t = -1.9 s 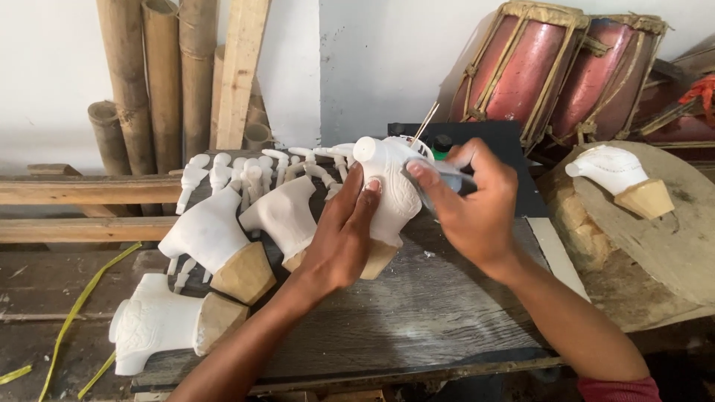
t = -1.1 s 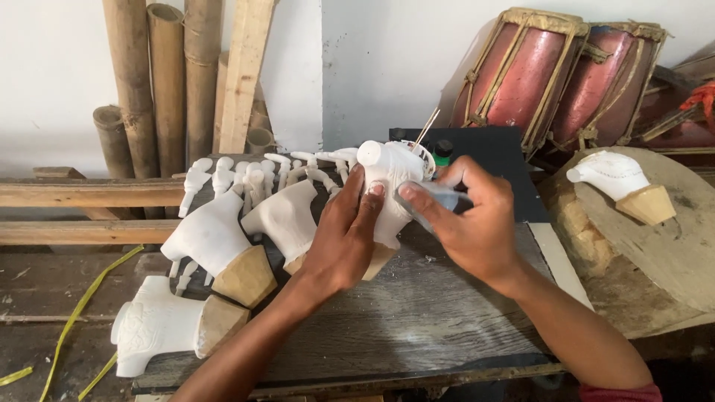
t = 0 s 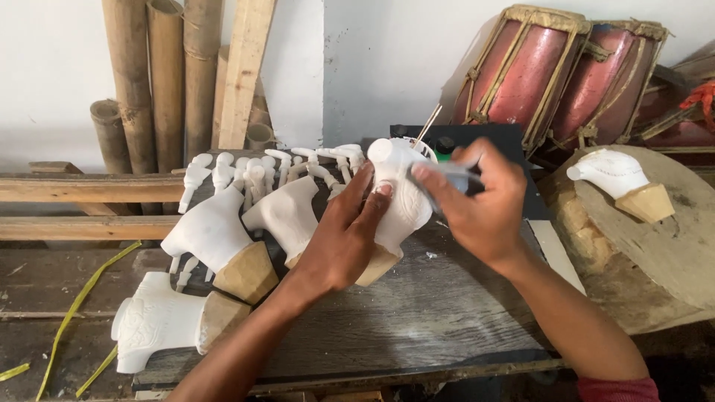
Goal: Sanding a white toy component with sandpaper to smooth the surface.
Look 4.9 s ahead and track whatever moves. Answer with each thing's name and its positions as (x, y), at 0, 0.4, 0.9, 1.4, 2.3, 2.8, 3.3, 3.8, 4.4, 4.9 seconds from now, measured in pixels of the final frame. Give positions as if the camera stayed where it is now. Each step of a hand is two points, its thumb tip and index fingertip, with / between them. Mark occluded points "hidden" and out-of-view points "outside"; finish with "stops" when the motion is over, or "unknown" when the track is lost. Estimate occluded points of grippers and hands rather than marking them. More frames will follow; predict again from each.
folded gray sandpaper: (450, 174) (454, 176) (440, 191) (439, 191) (441, 195) (448, 179) (455, 180) (442, 197) (442, 197) (453, 189)
left hand: (395, 180)/(381, 160) (385, 189)/(375, 167) (379, 178)/(367, 155) (380, 178)/(364, 157) (387, 184)/(372, 163) (386, 186)/(371, 166) (410, 195)/(385, 166) (414, 194)/(366, 173) (393, 190)/(359, 157) (394, 187)/(370, 153)
right hand: (416, 168)/(444, 182) (432, 161)/(451, 180) (414, 182)/(436, 199) (410, 184)/(436, 196) (411, 187)/(436, 197) (416, 171)/(438, 185) (438, 164)/(455, 181) (421, 179)/(440, 192) (410, 190)/(433, 200) (431, 172)/(452, 198)

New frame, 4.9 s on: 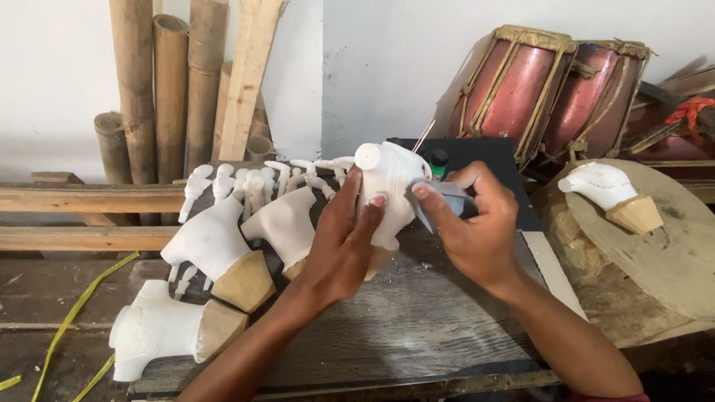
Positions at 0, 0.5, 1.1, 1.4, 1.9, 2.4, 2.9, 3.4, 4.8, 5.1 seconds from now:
white puppet torso with wooden base: (387, 208) (389, 203) (395, 191) (393, 185) (397, 193) (399, 208) stops
folded gray sandpaper: (445, 197) (440, 201) (438, 220) (434, 225) (438, 221) (450, 205) (458, 181) (454, 195) (463, 188) (458, 197)
left hand: (388, 193)/(366, 162) (383, 192)/(366, 147) (379, 196)/(371, 135) (374, 194)/(362, 132) (375, 198)/(370, 136) (383, 199)/(375, 134) (386, 195)/(375, 156) (405, 213)/(386, 157) (412, 222)/(386, 173) (411, 221)/(390, 221)
right hand: (424, 180)/(444, 205) (415, 185)/(438, 201) (406, 199)/(432, 216) (405, 206)/(427, 221) (411, 197)/(434, 217) (420, 194)/(439, 208) (440, 167)/(456, 186) (432, 184)/(453, 202) (442, 177)/(464, 196) (436, 190)/(463, 204)

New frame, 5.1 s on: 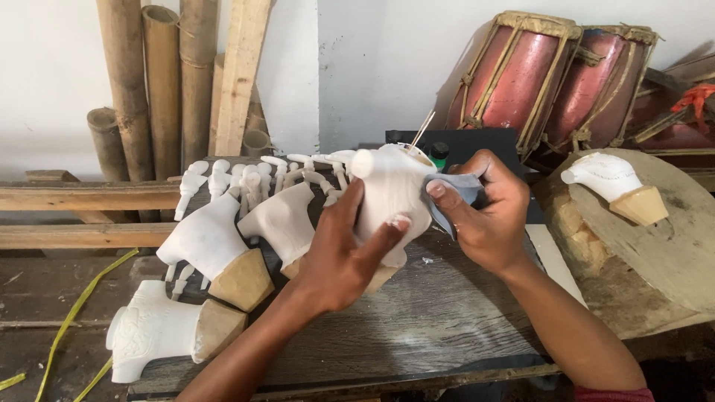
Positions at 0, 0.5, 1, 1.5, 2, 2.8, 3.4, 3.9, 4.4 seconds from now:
white puppet torso with wooden base: (391, 209) (405, 220) (399, 210) (405, 215) (418, 207) (417, 203) (409, 194) (402, 188) (393, 187)
folded gray sandpaper: (457, 192) (459, 185) (463, 181) (463, 176) (462, 173) (458, 204) (445, 195) (447, 207) (442, 196)
left hand: (408, 218)/(387, 218) (421, 233)/(382, 186) (419, 224)/(400, 195) (416, 241)/(402, 166) (414, 229)/(405, 179) (408, 228)/(406, 179) (403, 220)/(398, 173) (398, 215)/(389, 164) (393, 219)/(377, 164)
right hand: (434, 185)/(462, 199) (434, 180)/(467, 188) (437, 174)/(469, 188) (438, 171)/(475, 192) (436, 169)/(467, 188) (434, 214)/(462, 213) (431, 197)/(449, 203) (419, 209)/(442, 209) (429, 198)/(448, 201)

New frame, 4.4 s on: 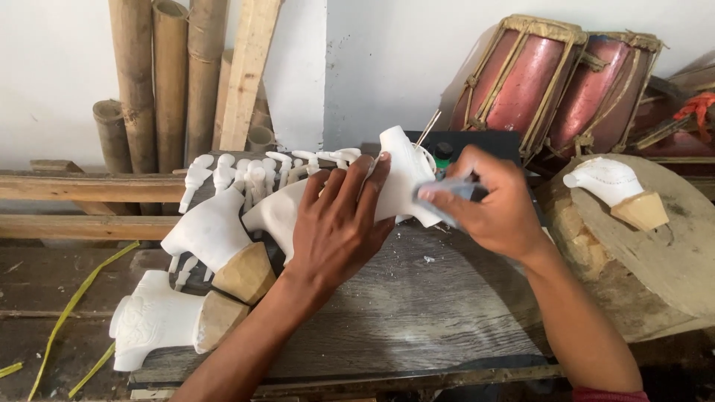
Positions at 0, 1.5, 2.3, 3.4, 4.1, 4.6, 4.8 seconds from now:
white puppet torso with wooden base: (397, 184) (402, 183) (383, 195) (386, 199) (385, 202) (392, 208) (389, 202)
folded gray sandpaper: (446, 194) (445, 187) (445, 179) (447, 179) (437, 193) (453, 194) (454, 187)
left hand: (396, 216)/(382, 160) (387, 216)/(389, 166) (387, 184)/(399, 188) (368, 173)/(382, 171) (372, 172)/(379, 174) (367, 172)/(391, 189) (358, 167)/(395, 191)
right hand: (432, 196)/(451, 199) (418, 189)/(447, 193) (425, 167)/(446, 182) (429, 163)/(448, 173) (413, 182)/(437, 195) (438, 172)/(459, 195) (442, 160)/(466, 189)

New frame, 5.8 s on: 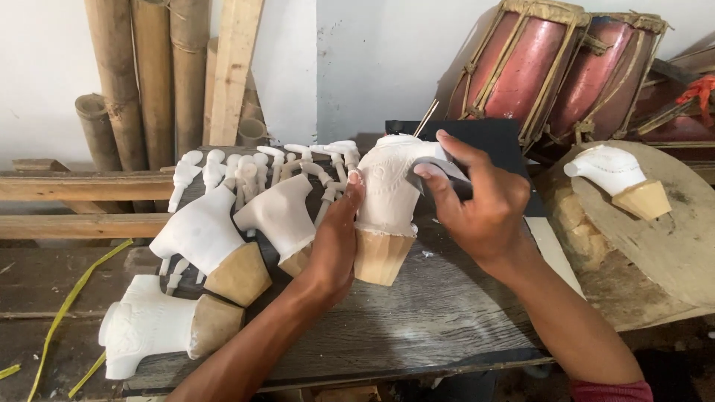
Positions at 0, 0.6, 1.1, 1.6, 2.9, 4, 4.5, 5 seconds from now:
folded gray sandpaper: (442, 173) (432, 178) (446, 168) (425, 178) (428, 176) (450, 174) (458, 164) (453, 171)
left hand: (352, 179)/(397, 180) (361, 169)/(392, 183) (358, 177)/(396, 204) (354, 177)/(392, 203) (350, 177)/(390, 198) (344, 169)/(382, 188) (354, 168)/(385, 187) (371, 172)/(393, 180)
right hand: (421, 170)/(449, 138) (400, 178)/(420, 141) (455, 141)/(437, 156) (441, 156)/(424, 150) (436, 154)/(419, 156) (449, 141)/(424, 157) (456, 126)/(437, 162) (465, 146)/(433, 166)

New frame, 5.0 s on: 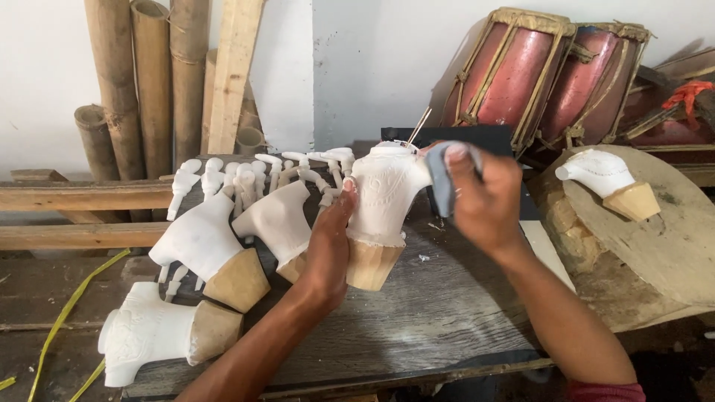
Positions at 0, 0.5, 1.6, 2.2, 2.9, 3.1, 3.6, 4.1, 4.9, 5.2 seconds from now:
folded gray sandpaper: (446, 174) (426, 182) (458, 181) (471, 163) (471, 167) (474, 166) (490, 152) (462, 172) stops
left hand: (366, 176)/(388, 184) (359, 191)/(386, 177) (357, 181)/(396, 202) (367, 175)/(400, 210) (362, 175)/(396, 207) (360, 173)/(398, 206) (338, 164)/(384, 197) (348, 171)/(381, 202) (359, 175)/(388, 213) (360, 182)/(387, 216)
right hand: (456, 150)/(427, 170) (424, 168)/(409, 146) (451, 147)/(433, 159) (461, 144)/(446, 159) (439, 167)/(438, 153) (438, 172)/(436, 156) (466, 136)/(459, 140) (438, 168)/(436, 155) (438, 157)/(440, 175) (447, 152)/(441, 174)

